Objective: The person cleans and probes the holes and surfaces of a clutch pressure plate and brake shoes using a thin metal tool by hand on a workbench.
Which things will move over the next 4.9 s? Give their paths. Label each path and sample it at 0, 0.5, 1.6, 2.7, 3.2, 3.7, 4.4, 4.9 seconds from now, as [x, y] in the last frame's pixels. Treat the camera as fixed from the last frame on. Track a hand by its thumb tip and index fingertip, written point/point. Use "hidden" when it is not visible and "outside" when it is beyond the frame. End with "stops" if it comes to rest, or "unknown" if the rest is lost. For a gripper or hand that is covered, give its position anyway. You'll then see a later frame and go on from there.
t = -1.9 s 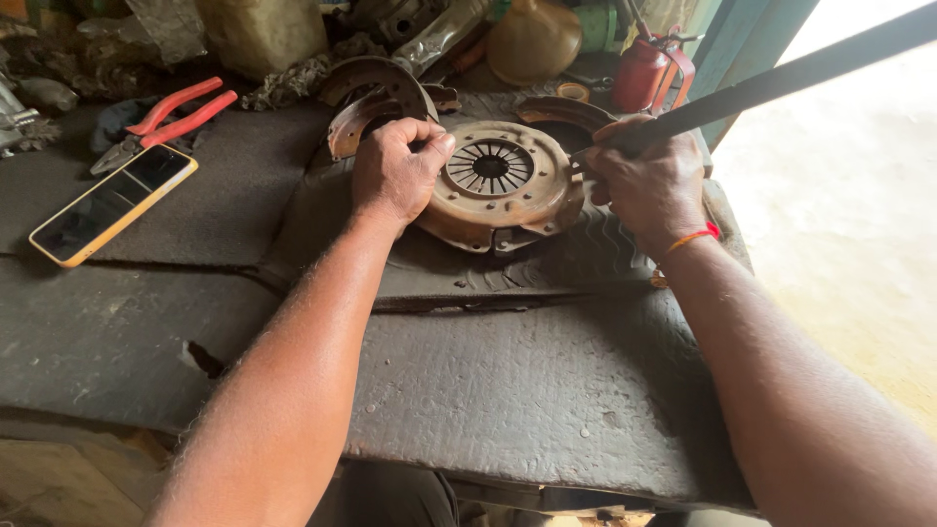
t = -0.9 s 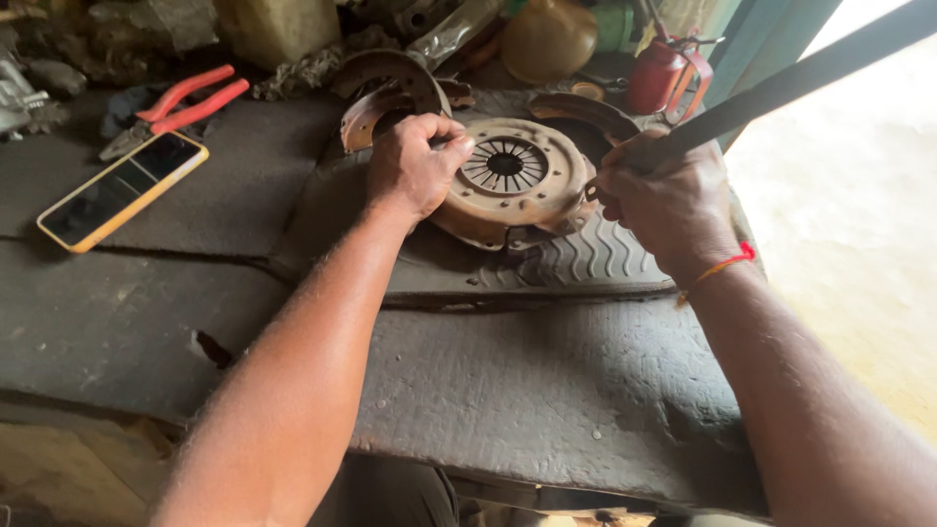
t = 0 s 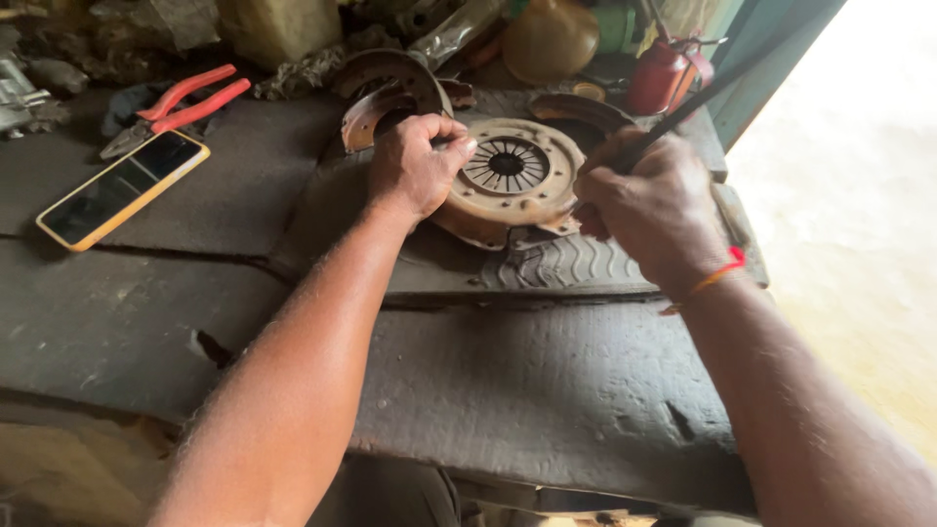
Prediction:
long flat dark metal blade: [700, 98] [763, 96] [716, 87] [808, 98] [784, 78] [712, 80] [698, 84] [698, 90]
left hand: [473, 141]/[460, 132] [474, 142]/[463, 135] [473, 143]/[461, 136] [598, 241]/[542, 170] [523, 168]/[512, 144] [460, 118]/[448, 125] [464, 129]/[454, 130] [469, 134]/[455, 130]
right hand: [596, 166]/[590, 166] [619, 163]/[619, 154] [601, 151]/[594, 159] [644, 132]/[643, 130] [618, 144]/[615, 144] [590, 156]/[586, 156] [578, 160]/[574, 163] [569, 172]/[568, 164]

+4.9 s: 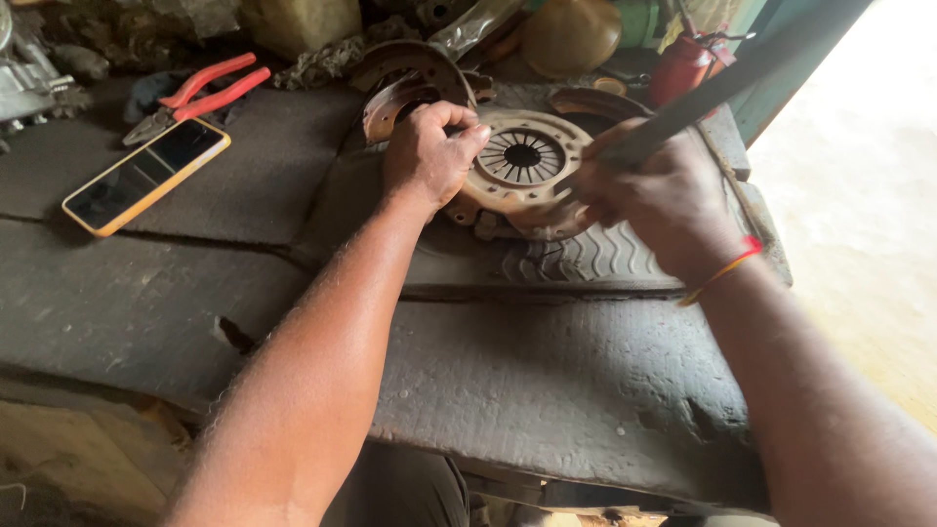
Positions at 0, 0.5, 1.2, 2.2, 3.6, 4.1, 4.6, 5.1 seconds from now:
long flat dark metal blade: [717, 94] [726, 107] [681, 105] [787, 95] [729, 103] [721, 96] [782, 100] [726, 66]
left hand: [485, 132]/[470, 128] [485, 134]/[468, 126] [481, 138]/[464, 127] [527, 266]/[537, 164] [538, 256]/[539, 157] [534, 256]/[535, 159] [560, 268]/[529, 150] [575, 243]/[534, 171]
right hand: [585, 172]/[584, 165] [588, 195]/[585, 185] [566, 204]/[563, 192] [631, 167]/[634, 148] [603, 183]/[603, 163] [603, 171]/[601, 157] [623, 157]/[622, 148] [616, 138]/[609, 135]

